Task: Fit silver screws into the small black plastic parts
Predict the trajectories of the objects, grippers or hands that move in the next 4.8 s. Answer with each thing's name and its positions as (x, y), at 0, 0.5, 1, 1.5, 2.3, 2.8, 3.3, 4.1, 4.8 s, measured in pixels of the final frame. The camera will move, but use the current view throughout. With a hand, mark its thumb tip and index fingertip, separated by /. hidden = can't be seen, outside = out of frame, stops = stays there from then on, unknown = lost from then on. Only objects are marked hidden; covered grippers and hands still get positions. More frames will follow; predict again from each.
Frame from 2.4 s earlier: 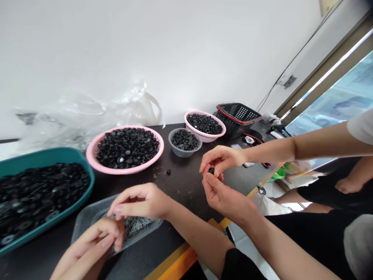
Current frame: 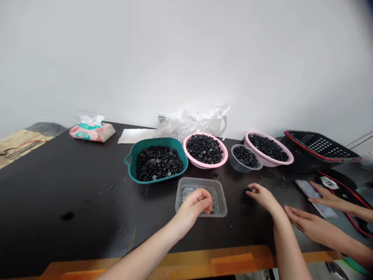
small black plastic wheel assembly: (247, 190) (220, 174) (223, 174) (219, 174) stops
small black plastic disc: hidden hidden hidden (167, 167) (195, 184) (195, 185) (193, 183) (194, 185) (197, 187)
left hand: (213, 200)/(210, 205) (212, 199)/(208, 203) (162, 170)/(165, 169) (169, 170)/(168, 167) (197, 188)/(195, 184) (197, 188)/(195, 185) (195, 185)/(198, 181) (196, 185)/(198, 184) (199, 189)/(197, 186)
right hand: (248, 192)/(248, 189) (219, 177)/(219, 174) (223, 177)/(220, 171) (233, 178)/(228, 174) (199, 201)/(195, 201) (200, 199)/(196, 199) (200, 198)/(197, 202) (207, 197)/(201, 198) (203, 192)/(201, 193)

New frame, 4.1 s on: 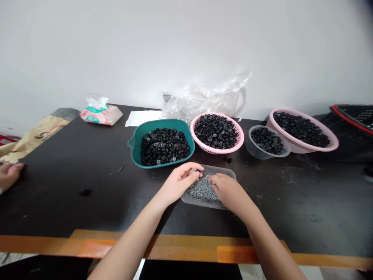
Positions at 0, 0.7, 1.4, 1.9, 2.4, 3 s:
small black plastic disc: (199, 173) (202, 174) (204, 176) stops
left hand: (201, 173)/(203, 171) (204, 178)/(203, 174) stops
right hand: (215, 184)/(209, 184) (210, 180)/(207, 180) (208, 176)/(207, 176) (210, 177)/(207, 178) (212, 177)/(210, 174) (210, 178)/(208, 175)

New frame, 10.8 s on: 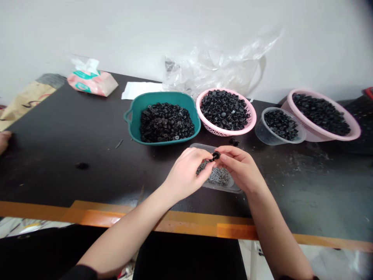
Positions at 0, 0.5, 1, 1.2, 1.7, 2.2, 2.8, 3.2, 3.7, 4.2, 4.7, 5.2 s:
small black plastic cap: (216, 156) (216, 156) (215, 156) (215, 156) (215, 162) (218, 166) (216, 160) (217, 157) (220, 161) (221, 165) (219, 164) (218, 164)
left hand: (211, 163)/(212, 161) (211, 163)/(212, 161) (212, 163)/(212, 160) (214, 163)/(212, 159) (216, 168)/(213, 162) (221, 174)/(216, 165) (215, 166)/(216, 159) (214, 165)/(218, 153) (218, 165)/(220, 158) (217, 168)/(223, 159) (215, 169)/(221, 159) (216, 169)/(220, 162)
right hand: (220, 157)/(216, 152) (219, 159)/(216, 152) (218, 159)/(215, 152) (217, 160)/(215, 153) (216, 166)/(210, 157) (218, 168)/(210, 160) (219, 162)/(218, 158) (218, 161)/(220, 154) (223, 166)/(224, 161) (223, 174)/(223, 167) (224, 171)/(221, 168) (221, 169)/(219, 167)

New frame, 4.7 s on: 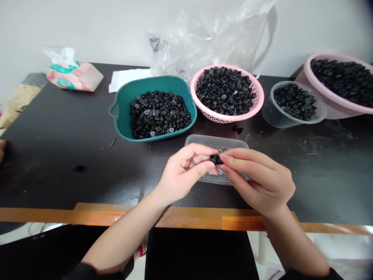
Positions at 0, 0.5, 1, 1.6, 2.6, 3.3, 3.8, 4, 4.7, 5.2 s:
left hand: (213, 165)/(219, 154) (214, 165)/(219, 157) (217, 162)/(220, 164) (214, 153)/(213, 163) (214, 160)/(206, 167) (214, 160)/(209, 169) (212, 159)/(209, 167) (212, 158)/(209, 166) (216, 165)/(211, 167) (217, 168)/(213, 160)
right hand: (225, 167)/(220, 165) (221, 165)/(218, 163) (218, 168)/(219, 163) (210, 164)/(214, 159) (208, 175)/(207, 162) (207, 172)/(216, 170) (206, 169)/(216, 170) (206, 167)/(215, 169) (209, 164)/(214, 165) (217, 161)/(217, 164)

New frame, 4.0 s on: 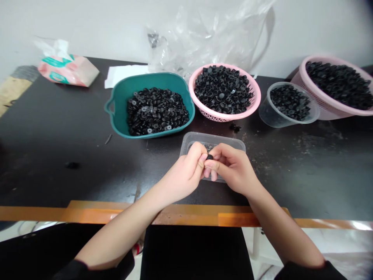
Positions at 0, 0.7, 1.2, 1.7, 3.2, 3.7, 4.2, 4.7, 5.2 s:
small black plastic cap: (210, 157) (210, 154) (214, 155) (215, 158) hidden (210, 156) (215, 153) (214, 164) (209, 163)
left hand: (209, 155)/(206, 163) (213, 162)/(208, 164) (214, 165)/(210, 157) (210, 165)/(218, 154) (212, 167)/(214, 161) (210, 163)/(215, 156) (208, 159)/(219, 144) (209, 171)/(220, 147) (208, 171)/(216, 158)
right hand: (203, 164)/(212, 166) (206, 162)/(211, 163) (214, 158)/(214, 161) (218, 161)/(205, 162) (212, 171)/(212, 172) (211, 163)/(207, 165) (217, 161)/(217, 148) (213, 172)/(210, 164) (207, 169)/(216, 178)

